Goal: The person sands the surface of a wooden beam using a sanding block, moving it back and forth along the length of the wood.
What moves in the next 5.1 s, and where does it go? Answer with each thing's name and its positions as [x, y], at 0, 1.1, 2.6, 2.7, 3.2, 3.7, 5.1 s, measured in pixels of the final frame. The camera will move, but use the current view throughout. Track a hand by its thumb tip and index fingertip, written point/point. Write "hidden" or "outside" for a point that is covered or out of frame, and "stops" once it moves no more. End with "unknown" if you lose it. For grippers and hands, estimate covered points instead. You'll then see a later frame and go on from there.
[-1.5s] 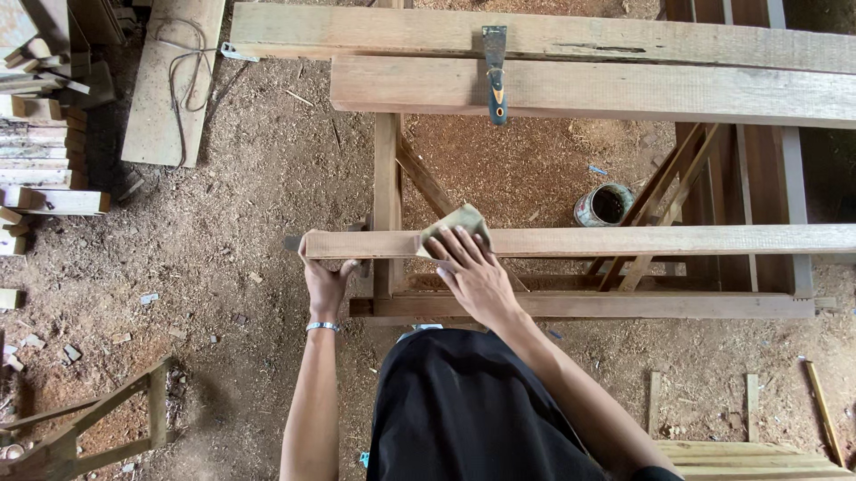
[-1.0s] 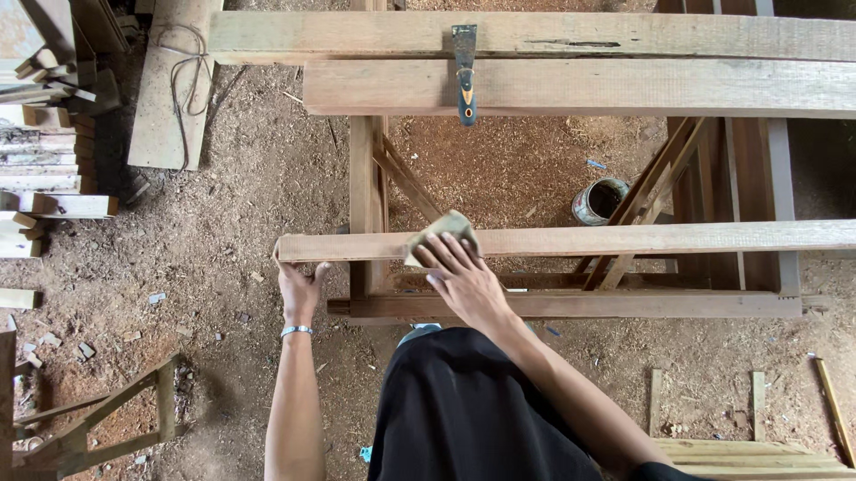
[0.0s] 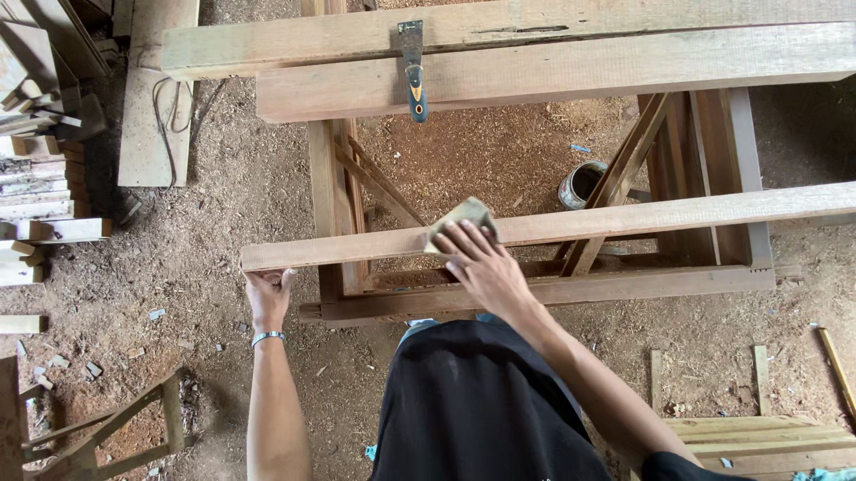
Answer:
folded sandpaper sanding pad: [463, 224] [524, 199] [550, 198] [539, 199] [570, 196] [617, 188] [718, 177]
long wooden beam: [546, 227] [561, 211] [529, 215] [529, 216] [558, 210] [571, 208] [617, 205]
left hand: [296, 268]/[255, 254] [460, 237]/[445, 211] [452, 244]/[443, 216] [454, 245]/[443, 216] [511, 245]/[498, 210] [534, 246]/[524, 210] [599, 230]/[608, 197]
right hand: [444, 266]/[437, 231] [508, 235]/[501, 203] [524, 228]/[527, 197] [515, 228]/[518, 197] [548, 227]/[550, 195] [593, 220]/[598, 187] [688, 202]/[695, 171]

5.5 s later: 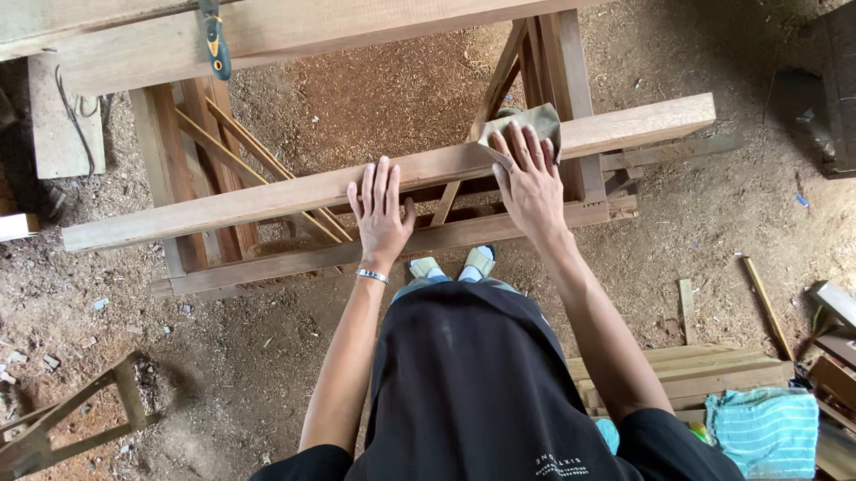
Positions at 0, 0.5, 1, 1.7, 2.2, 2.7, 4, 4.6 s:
folded sandpaper sanding pad: [522, 134] [521, 124] [516, 137] [470, 145] [507, 143] [535, 130] [633, 112] [626, 115]
long wooden beam: [401, 172] [381, 167] [362, 173] [349, 182] [365, 180] [379, 171] [368, 177] [365, 178]
left hand: [407, 199]/[393, 166] [399, 197]/[386, 160] [399, 189]/[378, 159] [421, 175]/[397, 150] [425, 173]/[403, 148] [471, 156]/[441, 128] [512, 181]/[498, 134] [474, 193]/[473, 153]
right hand: [496, 165]/[496, 132] [494, 150]/[497, 118] [492, 161]/[490, 133] [456, 182]/[454, 150] [493, 180]/[487, 150] [520, 167]/[516, 137] [607, 137]/[610, 106] [599, 137]/[603, 111]

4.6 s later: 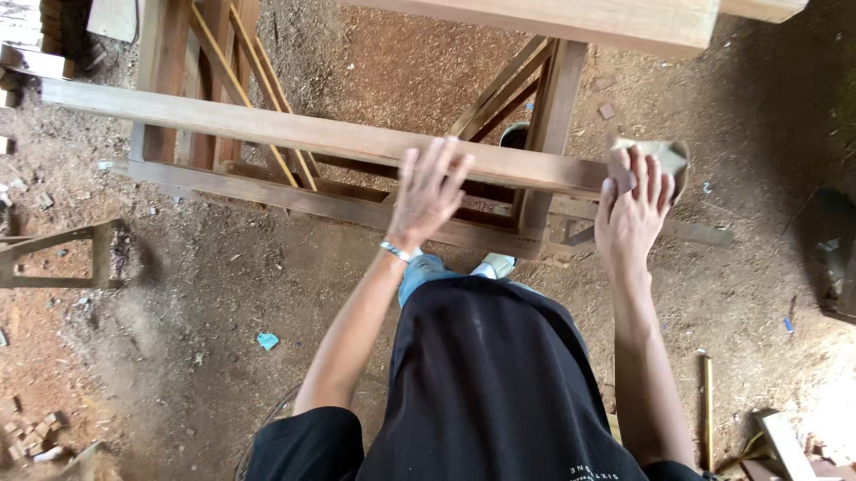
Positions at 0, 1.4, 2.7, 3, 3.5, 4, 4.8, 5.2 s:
folded sandpaper sanding pad: [650, 167] [659, 186] [537, 181] [565, 170] [559, 171] [520, 157] [487, 153] [450, 155]
long wooden beam: [350, 140] [353, 128] [326, 142] [333, 139] [332, 149] [332, 146] [316, 142] [305, 138]
left hand: [463, 193]/[468, 152] [394, 166]/[426, 102] [407, 162]/[394, 120] [406, 158]/[394, 123] [406, 195]/[390, 130] [409, 190]/[392, 124] [316, 169]/[277, 115] [318, 168]/[277, 113]
right hand: [611, 181]/[628, 154] [651, 208]/[672, 188] [505, 197]/[511, 164] [523, 173]/[540, 144] [515, 187]/[522, 154] [481, 176]/[491, 142] [446, 163]/[456, 130] [418, 166]/[425, 132]

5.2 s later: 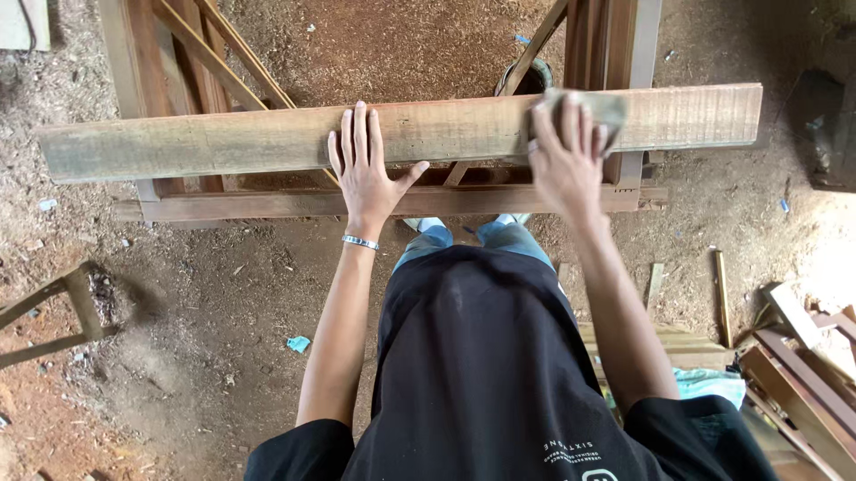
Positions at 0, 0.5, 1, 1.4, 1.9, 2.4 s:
folded sandpaper sanding pad: [576, 122] [585, 130] [603, 127] [600, 115] [644, 111] [663, 104]
long wooden beam: [404, 132] [405, 132] [426, 133] [441, 132] stops
right hand: [535, 140]/[540, 101] [544, 149]/[548, 110] [561, 153]/[563, 116] [563, 145]/[565, 107] [609, 137]/[613, 101] [628, 124]/[633, 88]

